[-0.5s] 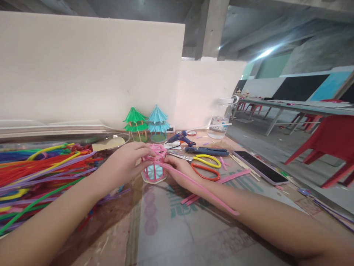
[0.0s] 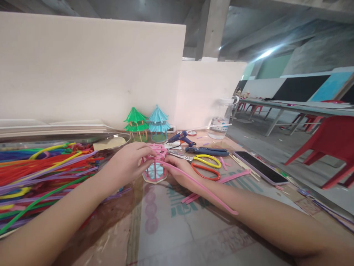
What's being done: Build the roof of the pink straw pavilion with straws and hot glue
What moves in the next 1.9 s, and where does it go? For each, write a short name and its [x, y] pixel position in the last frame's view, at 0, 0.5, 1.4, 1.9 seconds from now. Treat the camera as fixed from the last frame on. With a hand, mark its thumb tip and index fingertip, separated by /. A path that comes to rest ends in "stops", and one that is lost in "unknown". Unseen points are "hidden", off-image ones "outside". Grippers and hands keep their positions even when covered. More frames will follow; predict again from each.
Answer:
long pink straw: [198, 185] [199, 182] [205, 161] [200, 148]
left hand: [153, 158]/[156, 157] [153, 158]/[154, 159] [140, 148]/[136, 152] unknown
right hand: [160, 164]/[162, 170] [161, 164]/[162, 162] [168, 155]/[167, 155] [172, 145]/[172, 153]

